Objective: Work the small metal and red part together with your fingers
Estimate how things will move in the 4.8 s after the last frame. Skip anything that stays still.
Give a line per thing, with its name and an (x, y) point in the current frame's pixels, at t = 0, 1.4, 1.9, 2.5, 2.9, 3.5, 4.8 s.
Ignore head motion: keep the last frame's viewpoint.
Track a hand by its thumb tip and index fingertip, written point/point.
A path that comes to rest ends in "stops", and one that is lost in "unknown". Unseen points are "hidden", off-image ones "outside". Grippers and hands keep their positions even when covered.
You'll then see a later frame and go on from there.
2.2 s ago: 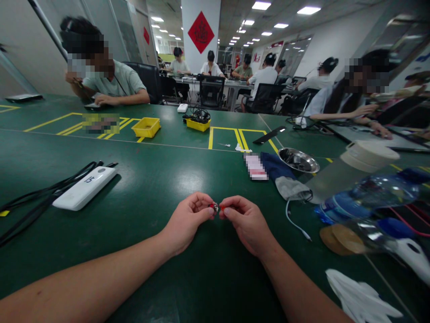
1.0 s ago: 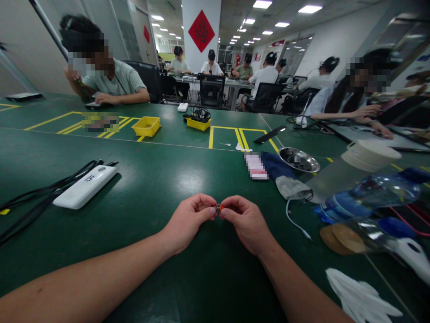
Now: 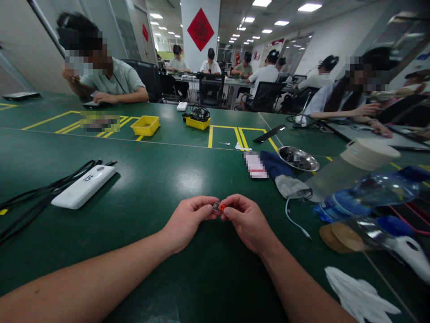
small metal and red part: (218, 207) (218, 208) (218, 212) (215, 214) (218, 213) (205, 205) (115, 191)
left hand: (214, 206)/(220, 202) (215, 207)/(218, 202) (216, 209)/(219, 208) (217, 210)/(218, 199) (213, 203)/(220, 204) (206, 195)/(211, 199) (107, 184)/(118, 175)
right hand: (224, 211)/(225, 205) (224, 212)/(224, 205) (219, 215)/(221, 210) (215, 221)/(211, 209) (219, 219)/(218, 209) (220, 212)/(221, 192) (219, 215)/(215, 201)

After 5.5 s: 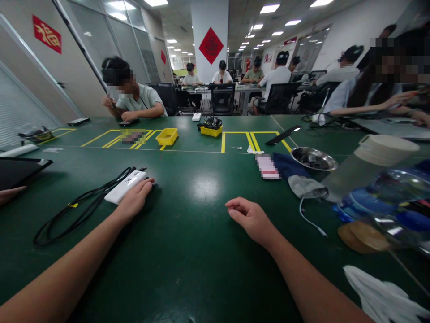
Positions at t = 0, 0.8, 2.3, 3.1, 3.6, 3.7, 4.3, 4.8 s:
small metal and red part: (153, 184) (239, 208) (232, 199) stops
left hand: (152, 183)/(156, 180) (236, 214)/(238, 199) (229, 200)/(232, 193) stops
right hand: (230, 212)/(227, 208) (246, 208)/(241, 196) (238, 200)/(236, 197) stops

